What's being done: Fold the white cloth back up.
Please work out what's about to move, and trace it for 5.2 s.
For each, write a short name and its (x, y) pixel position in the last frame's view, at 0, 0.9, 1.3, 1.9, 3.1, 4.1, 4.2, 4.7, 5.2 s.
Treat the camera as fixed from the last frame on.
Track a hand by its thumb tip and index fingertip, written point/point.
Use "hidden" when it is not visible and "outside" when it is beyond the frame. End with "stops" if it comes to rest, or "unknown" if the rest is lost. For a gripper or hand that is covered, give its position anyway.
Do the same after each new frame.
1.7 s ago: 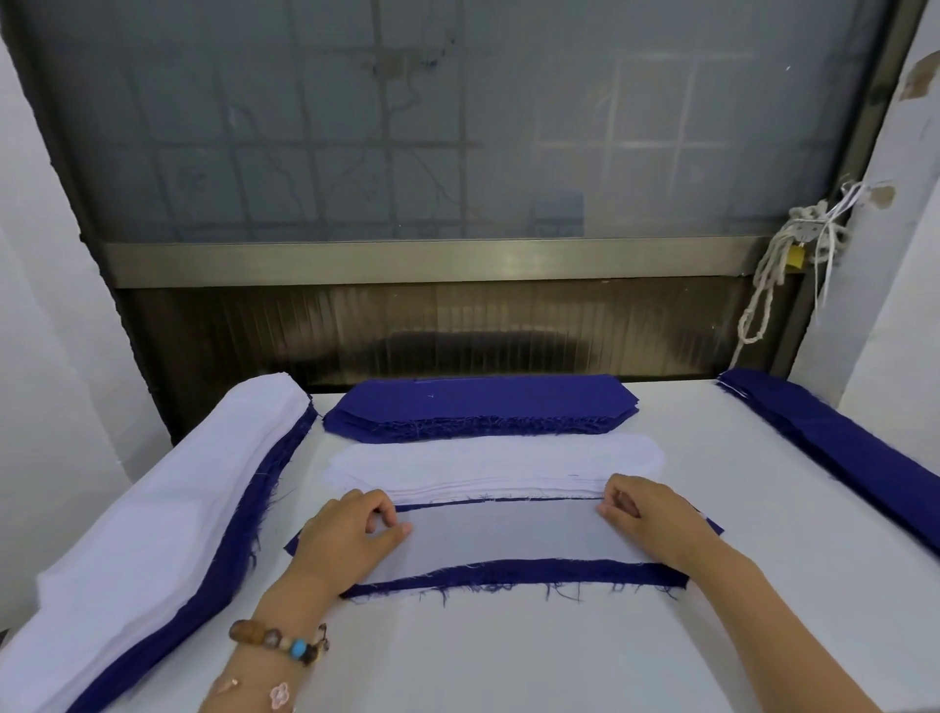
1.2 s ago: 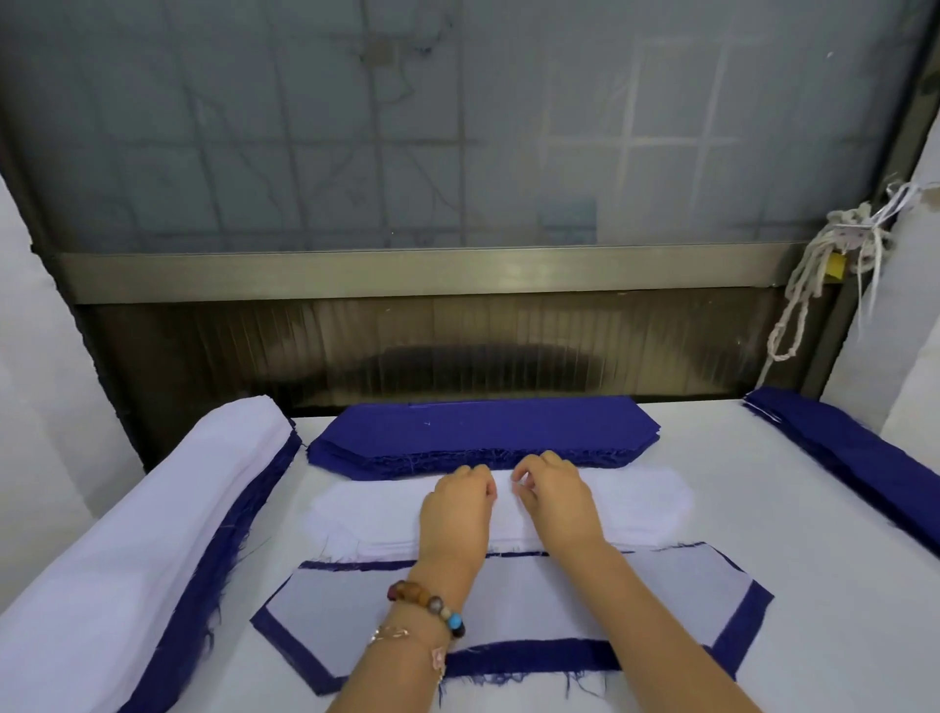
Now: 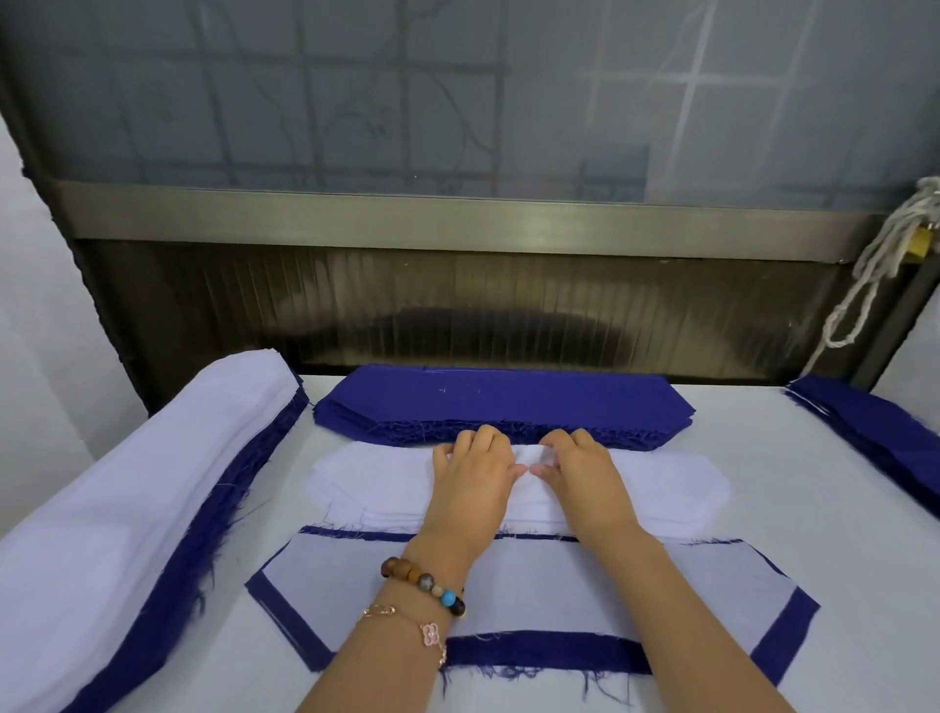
white cloth piece: (526, 487) (511, 480) (527, 479) (535, 478) (521, 481) (529, 460) (526, 438) (522, 558) (518, 561)
left hand: (524, 454)/(508, 455) (443, 451)/(434, 451) (443, 446)/(434, 450) (416, 448)/(403, 448) (356, 440)/(343, 449) (346, 412)/(345, 418) (333, 404)/(338, 415) (309, 534)/(309, 557) (295, 556)/(301, 535)
right hand: (532, 456)/(541, 435) (544, 453)/(562, 446) (617, 451)/(625, 441) (684, 466)/(719, 460) (702, 461)/(721, 465) (724, 443)/(739, 438) (741, 434)/(752, 433) (786, 567)/(800, 603) (765, 578)/(776, 557)

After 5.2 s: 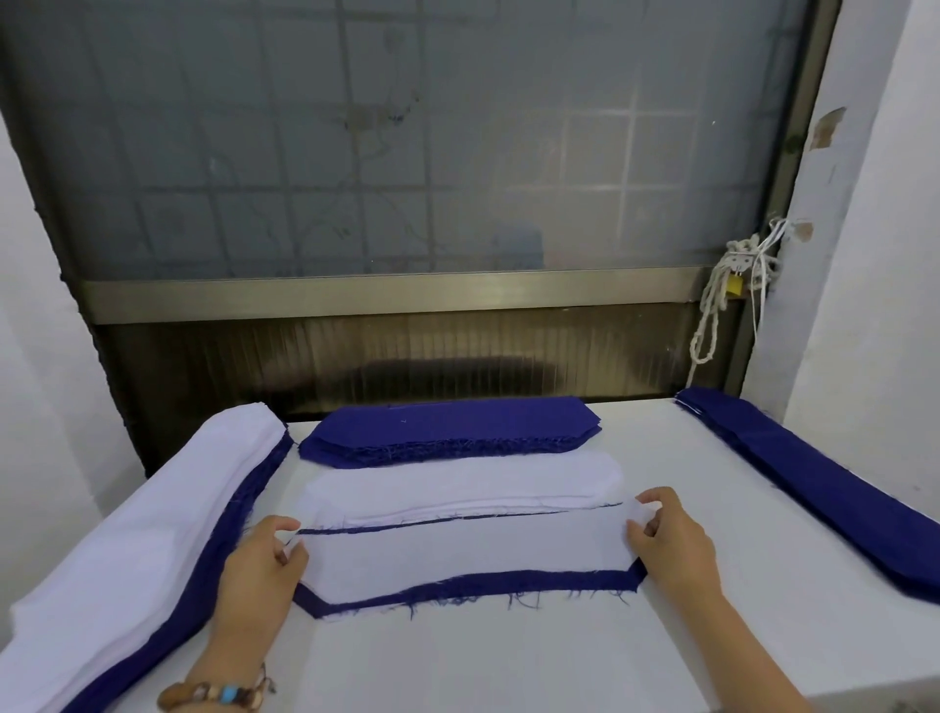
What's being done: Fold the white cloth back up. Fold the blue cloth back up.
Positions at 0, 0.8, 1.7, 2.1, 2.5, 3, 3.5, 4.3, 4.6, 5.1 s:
left hand: (295, 549)/(299, 532) (294, 553)/(304, 529) (372, 511)/(376, 520) (423, 430)/(422, 405) (436, 405)/(432, 405) (432, 409)/(422, 402) (428, 410)/(422, 404) (396, 411)/(390, 408) (362, 416)/(352, 416) (362, 416)/(337, 407)
right hand: (637, 526)/(643, 509) (641, 517)/(637, 514) (550, 483)/(558, 498) (479, 431)/(468, 409) (459, 414)/(463, 409) (456, 409)/(466, 407) (459, 411)/(466, 390) (461, 407)/(467, 409) (464, 405)/(470, 407) (545, 408)/(560, 405)

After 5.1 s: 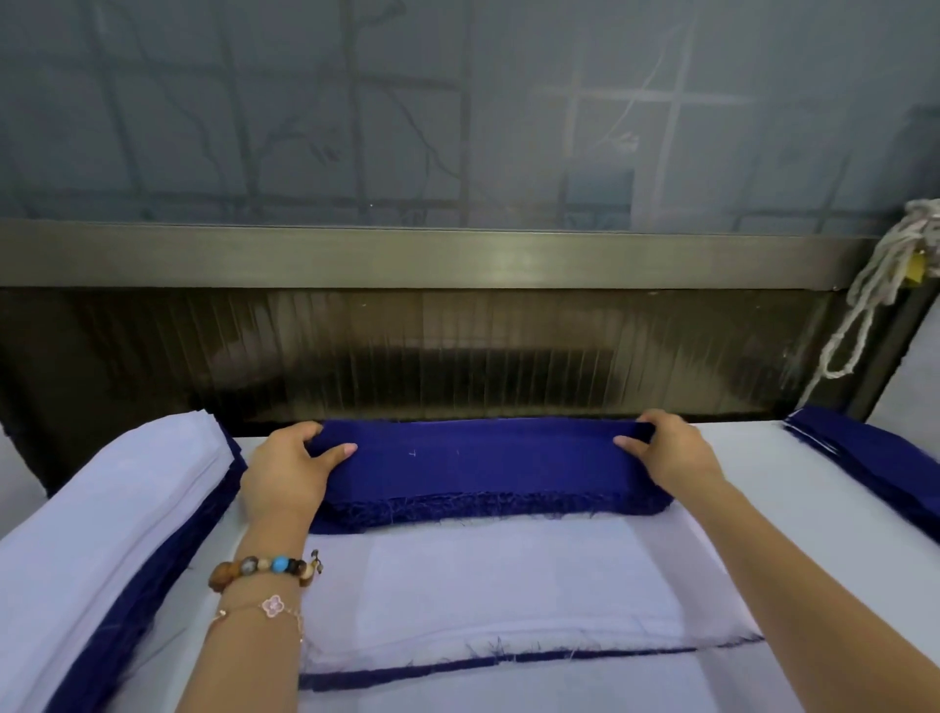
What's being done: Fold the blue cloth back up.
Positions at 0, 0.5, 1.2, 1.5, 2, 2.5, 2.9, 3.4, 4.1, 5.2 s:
blue cloth piece: (482, 456) (497, 457) (498, 471) (517, 598) outside outside outside outside stops
left hand: (349, 441)/(314, 424) (330, 439)/(322, 449) (276, 440)/(269, 448) (254, 563)/(249, 587) (236, 702)/(248, 695) (201, 711)/(234, 693) outside/(225, 693) outside outside outside
right hand: (616, 436)/(636, 431) (675, 445)/(680, 459) (721, 444)/(719, 458) (779, 558)/(787, 585) (827, 674)/(828, 699) (840, 694)/(834, 679) (846, 689)/(822, 671) (842, 689)/(815, 686) (865, 690)/(834, 673) (730, 675)/outside

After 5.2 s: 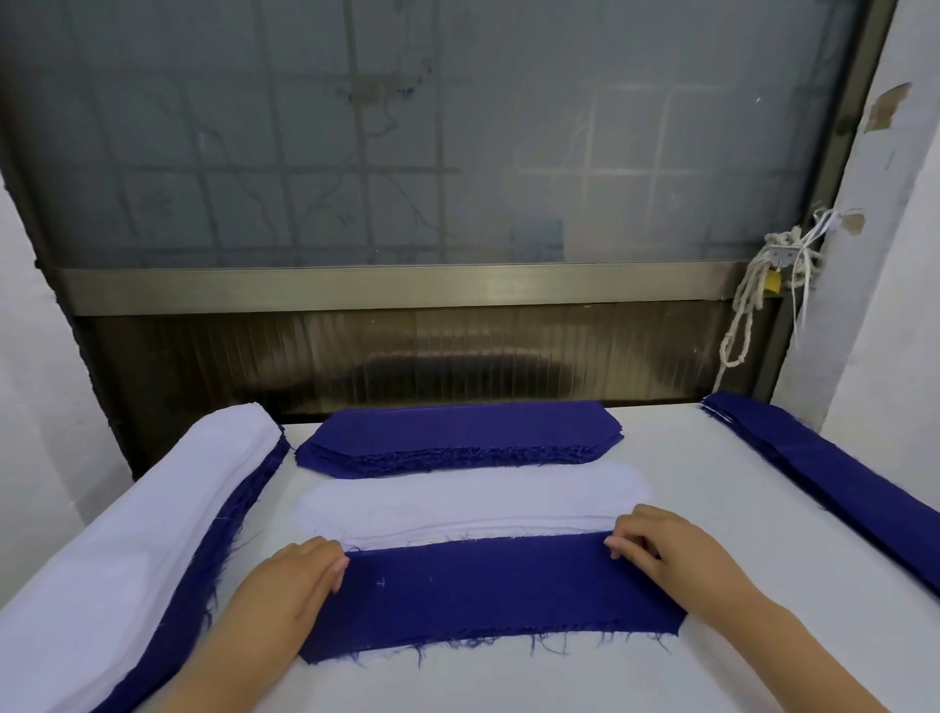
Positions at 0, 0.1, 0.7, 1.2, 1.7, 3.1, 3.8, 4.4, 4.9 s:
blue cloth piece: (482, 585) (482, 585) (471, 506) stops
left hand: (337, 560)/(334, 596) (342, 544)/(337, 568) (434, 403)/(426, 419) (440, 392)/(434, 405) (447, 405)/(438, 412) (442, 404)/(440, 405) (449, 415)/(449, 409) stops
right hand: (609, 539)/(621, 564) (603, 532)/(619, 556) (503, 417)/(492, 400) (471, 404)/(468, 397) (470, 411)/(474, 405) (482, 406)/(486, 396) (483, 411)/(484, 413) (485, 405)/(485, 398) (483, 411)/(485, 401)

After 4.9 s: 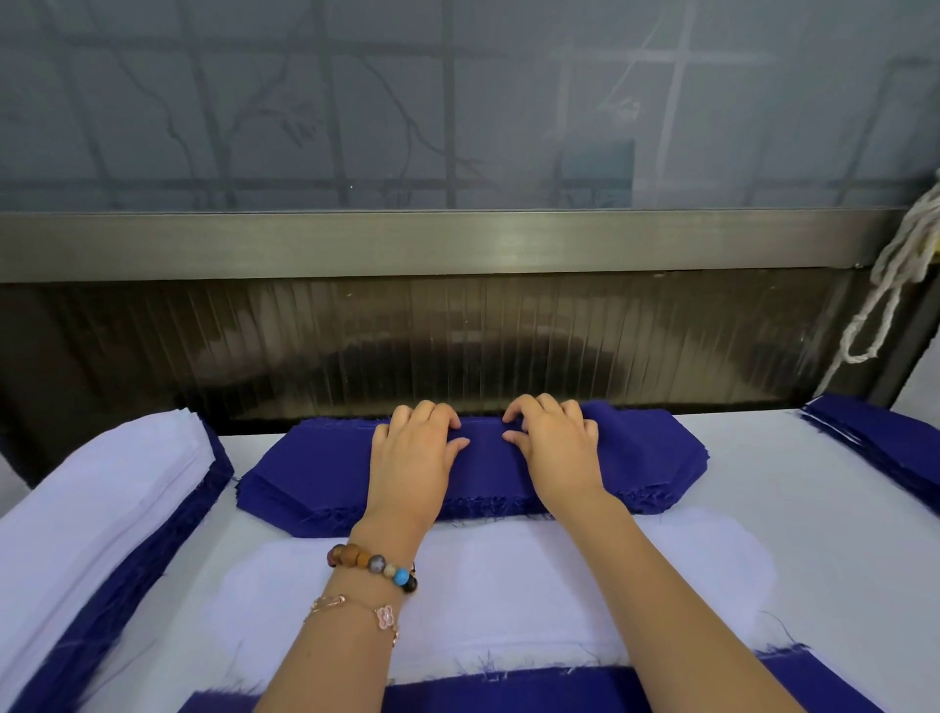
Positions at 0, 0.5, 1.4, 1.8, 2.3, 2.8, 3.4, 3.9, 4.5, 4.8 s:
blue cloth piece: (479, 457) (479, 458) (479, 458) (476, 456) (473, 456) (470, 454) (482, 455) (480, 447) (504, 444) (515, 629)
left hand: (463, 430)/(457, 414) (471, 429)/(455, 439) (470, 432)/(460, 427) (464, 435)/(449, 421) (439, 429)/(433, 430) (402, 432)/(397, 419) (308, 438)/(284, 438) (291, 413)/(273, 416) (226, 413)/(218, 415) (180, 628)/(159, 657)
right hand: (507, 425)/(509, 408) (502, 431)/(504, 423) (494, 429)/(500, 429) (482, 440)/(481, 413) (495, 432)/(497, 417) (520, 428)/(527, 405) (641, 434)/(672, 435) (666, 393)/(677, 409) (780, 410)/(794, 424) (837, 595)/(862, 617)

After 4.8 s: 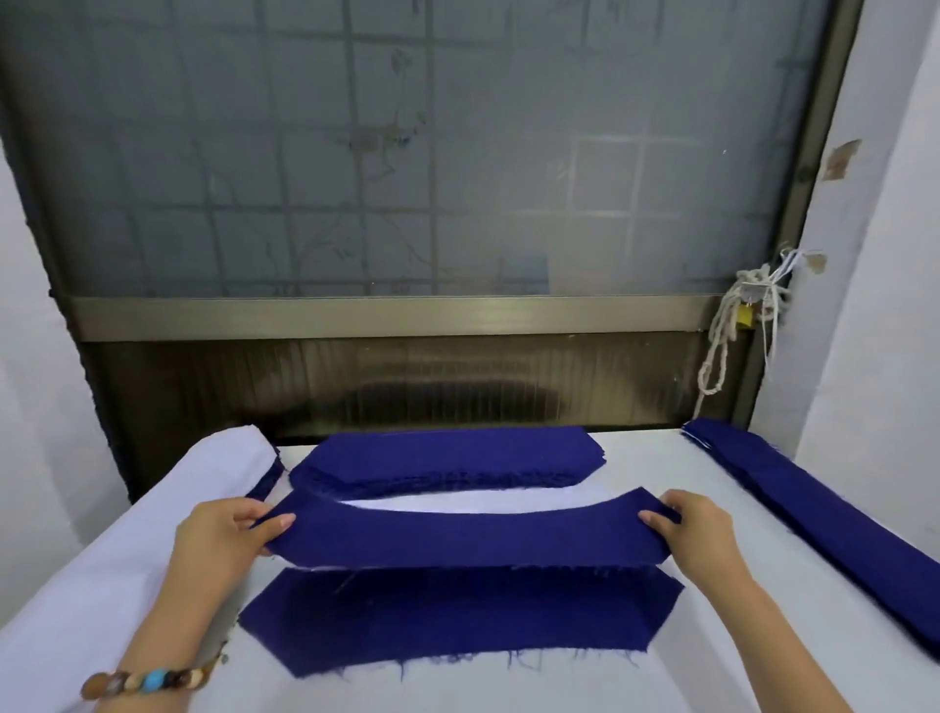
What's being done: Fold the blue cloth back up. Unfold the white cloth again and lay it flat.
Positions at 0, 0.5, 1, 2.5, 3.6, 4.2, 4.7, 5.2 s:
blue cloth piece: (467, 538) (468, 602) (467, 599) (462, 599) (468, 613) stops
white cloth piece: (463, 501) (463, 501) (463, 501) (463, 501) (459, 525) (462, 522) (475, 522) (457, 523)
left hand: (292, 514)/(286, 523) (280, 589)/(278, 607) (274, 589)/(275, 567) (311, 538)/(324, 552) (449, 494)/(450, 483) (437, 497)/(450, 482) (432, 498)/(428, 496) (320, 505)/(311, 513)
right hand: (642, 511)/(655, 523) (649, 562)/(657, 579) (650, 562)/(656, 566) (610, 535)/(601, 548) (463, 498)/(468, 485) (473, 495)/(477, 484) (577, 491)/(582, 487) (589, 490)/(602, 487)

